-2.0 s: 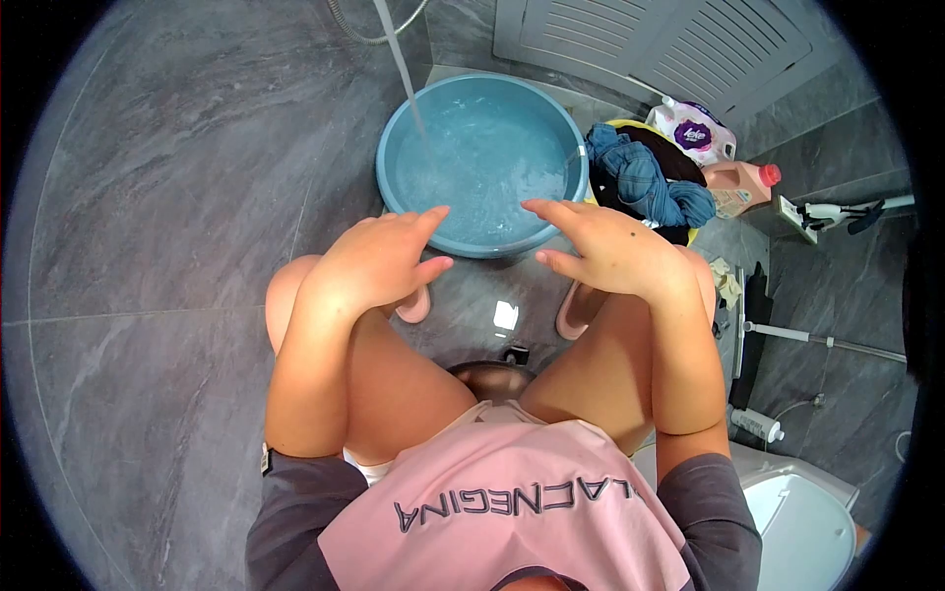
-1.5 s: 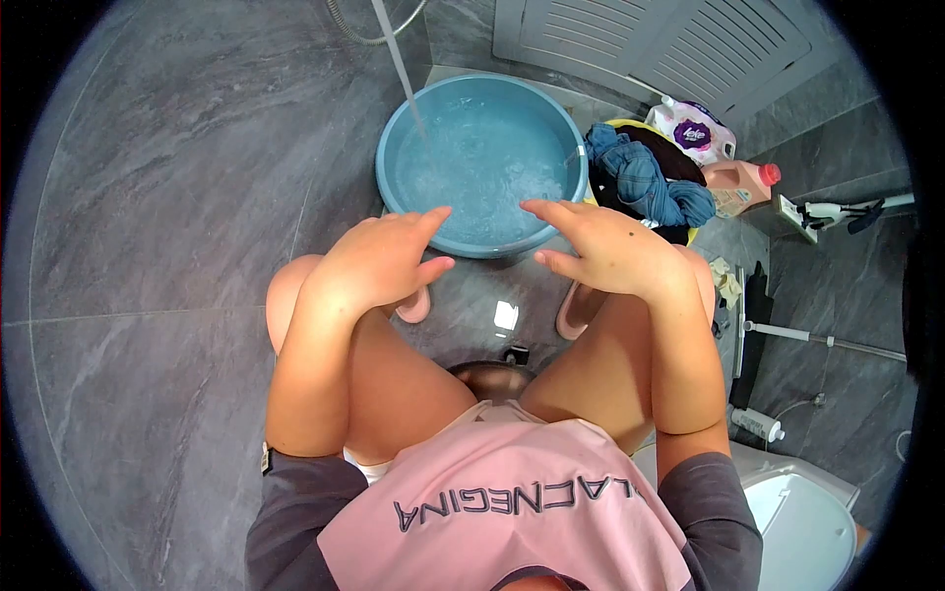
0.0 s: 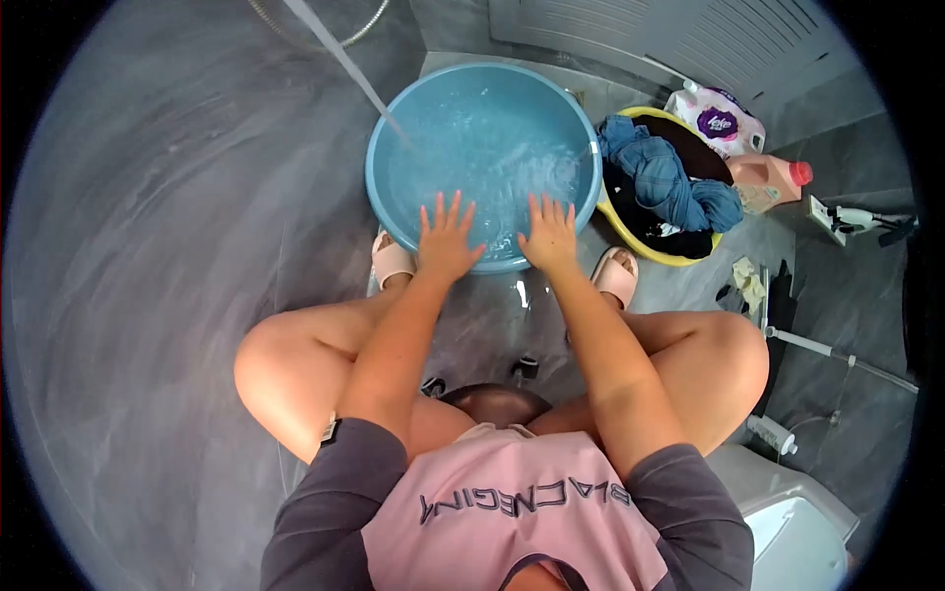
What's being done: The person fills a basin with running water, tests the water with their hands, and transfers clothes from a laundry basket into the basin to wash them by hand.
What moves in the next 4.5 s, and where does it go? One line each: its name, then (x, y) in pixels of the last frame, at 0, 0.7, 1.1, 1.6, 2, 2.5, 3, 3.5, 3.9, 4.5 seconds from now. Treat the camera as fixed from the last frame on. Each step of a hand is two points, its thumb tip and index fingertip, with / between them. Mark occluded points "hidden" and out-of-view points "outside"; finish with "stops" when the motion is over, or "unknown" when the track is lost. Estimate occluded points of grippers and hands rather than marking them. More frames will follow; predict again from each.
left hand: (481, 246)/(471, 201) (482, 225)/(472, 203) (487, 241)/(489, 221) (483, 235)/(484, 222) (469, 230)/(459, 218) (466, 231)/(465, 226) (465, 216)/(457, 211) (455, 205)/(452, 209) (466, 202)/(467, 206) (463, 208)/(466, 221)
right hand: (524, 235)/(534, 195) (491, 207)/(497, 189) (487, 216)/(484, 210) (483, 210)/(487, 206) (493, 221)/(496, 219) (501, 225)/(507, 223) (503, 224)/(514, 223) (513, 209)/(522, 210) (511, 197)/(507, 200) (506, 211)/(507, 218)

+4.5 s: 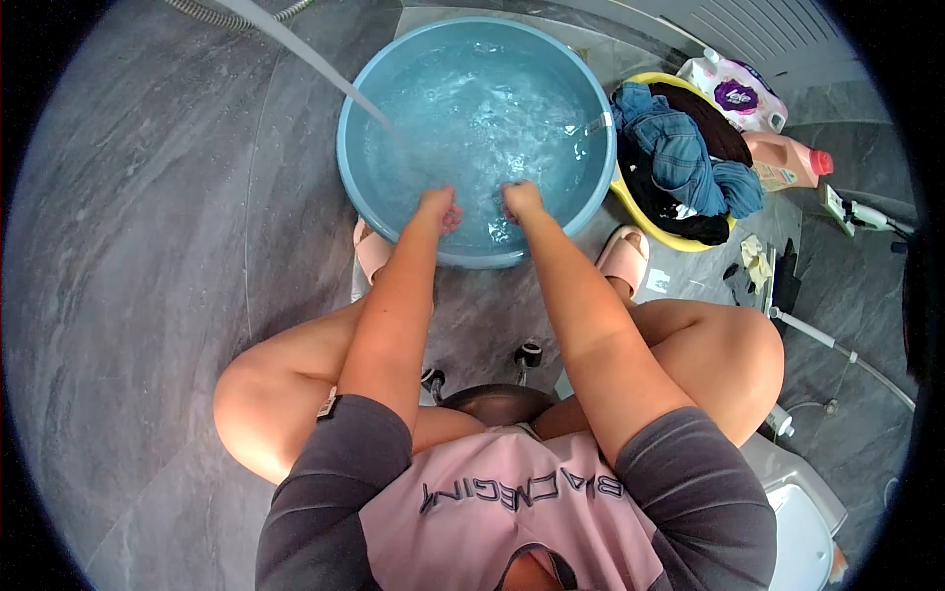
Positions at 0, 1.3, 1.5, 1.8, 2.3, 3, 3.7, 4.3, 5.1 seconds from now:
left hand: (454, 187)/(457, 201) (412, 160)/(417, 152) (409, 160)/(414, 151) (410, 159)/(415, 150) (409, 159)/(412, 150) (408, 160)/(413, 150) (408, 160)/(416, 152) stops

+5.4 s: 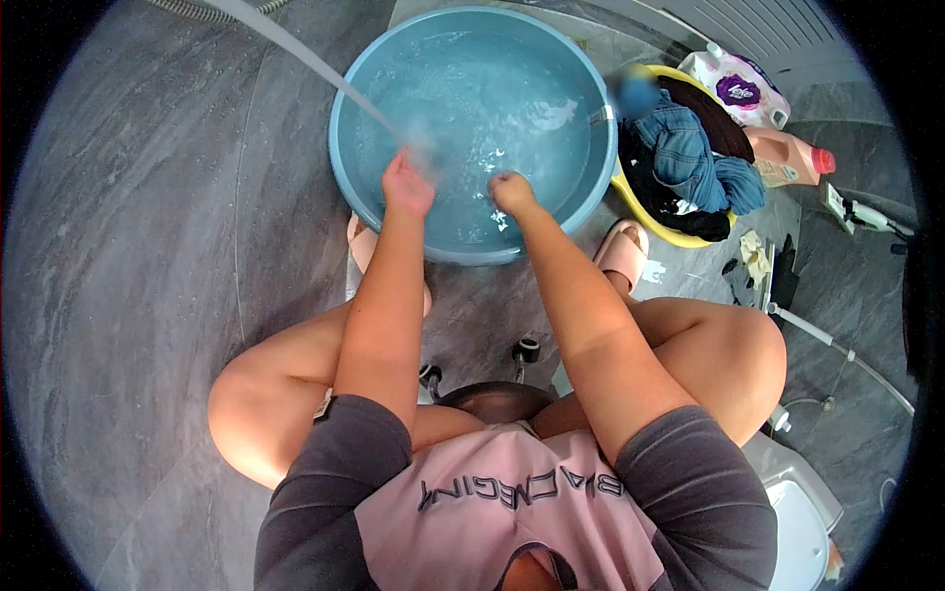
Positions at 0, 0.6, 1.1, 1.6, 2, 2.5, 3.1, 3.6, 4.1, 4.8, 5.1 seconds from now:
left hand: (398, 154)/(413, 137) (400, 155)/(413, 139) (401, 157)/(413, 142) (399, 157)/(413, 141) (401, 156)/(416, 139) (399, 156)/(416, 138) (398, 157)/(415, 140) (385, 149)/(405, 141) (399, 134)/(416, 128) (403, 130)/(418, 126) (399, 144)/(414, 138)

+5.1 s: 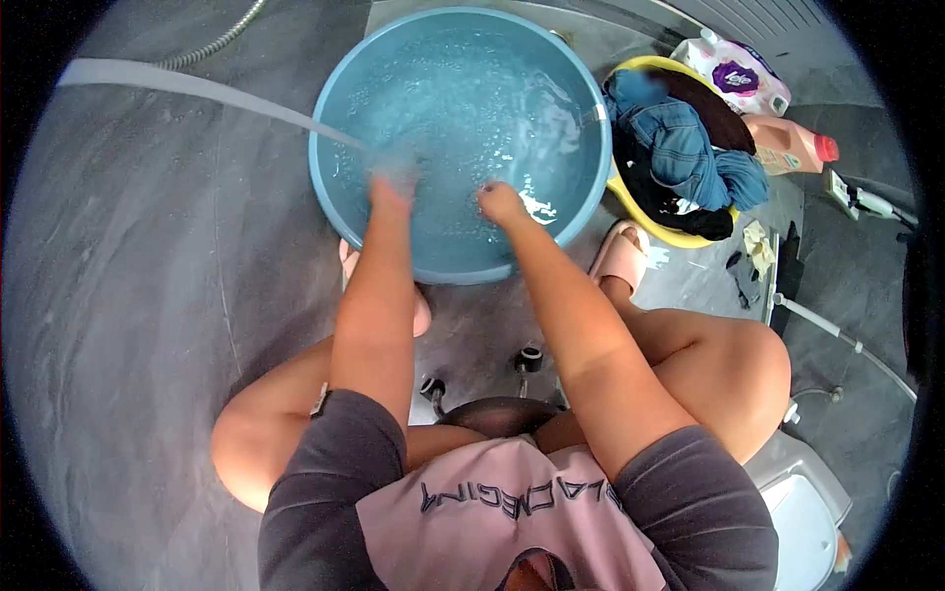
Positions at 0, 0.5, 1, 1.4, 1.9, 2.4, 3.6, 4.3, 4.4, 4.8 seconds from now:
left hand: (384, 158)/(399, 150) (381, 191)/(393, 178) (384, 198)/(392, 197) (386, 198)/(396, 193) (389, 196)/(403, 187) (389, 195)/(404, 185) (408, 186)/(423, 183) (444, 199)/(426, 185) (434, 197)/(416, 181) (364, 205)/(361, 183)
right hand: (476, 191)/(479, 195) (406, 151)/(395, 154) (402, 148)/(391, 151) (405, 150)/(394, 151) (403, 147)/(392, 151) (409, 146)/(394, 151) (451, 184)/(442, 184) (537, 161)/(521, 165) (549, 147)/(531, 151) (553, 82)/(537, 84)

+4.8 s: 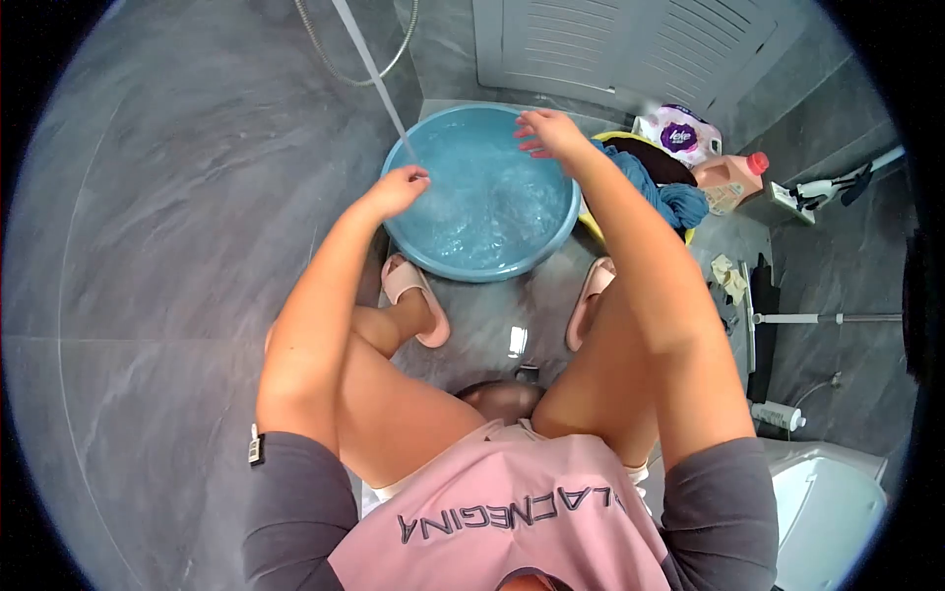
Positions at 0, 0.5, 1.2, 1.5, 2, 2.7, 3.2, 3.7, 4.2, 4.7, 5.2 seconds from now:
left hand: (427, 182)/(424, 179) (402, 139)/(413, 138) (362, 133)/(380, 128) (368, 133)/(385, 129) (377, 135)/(396, 132) stops
right hand: (521, 115)/(518, 124) (526, 105)/(519, 112) (512, 117)/(503, 123) (508, 119)/(499, 125) (503, 116)/(494, 125) (497, 117)/(490, 124) stops

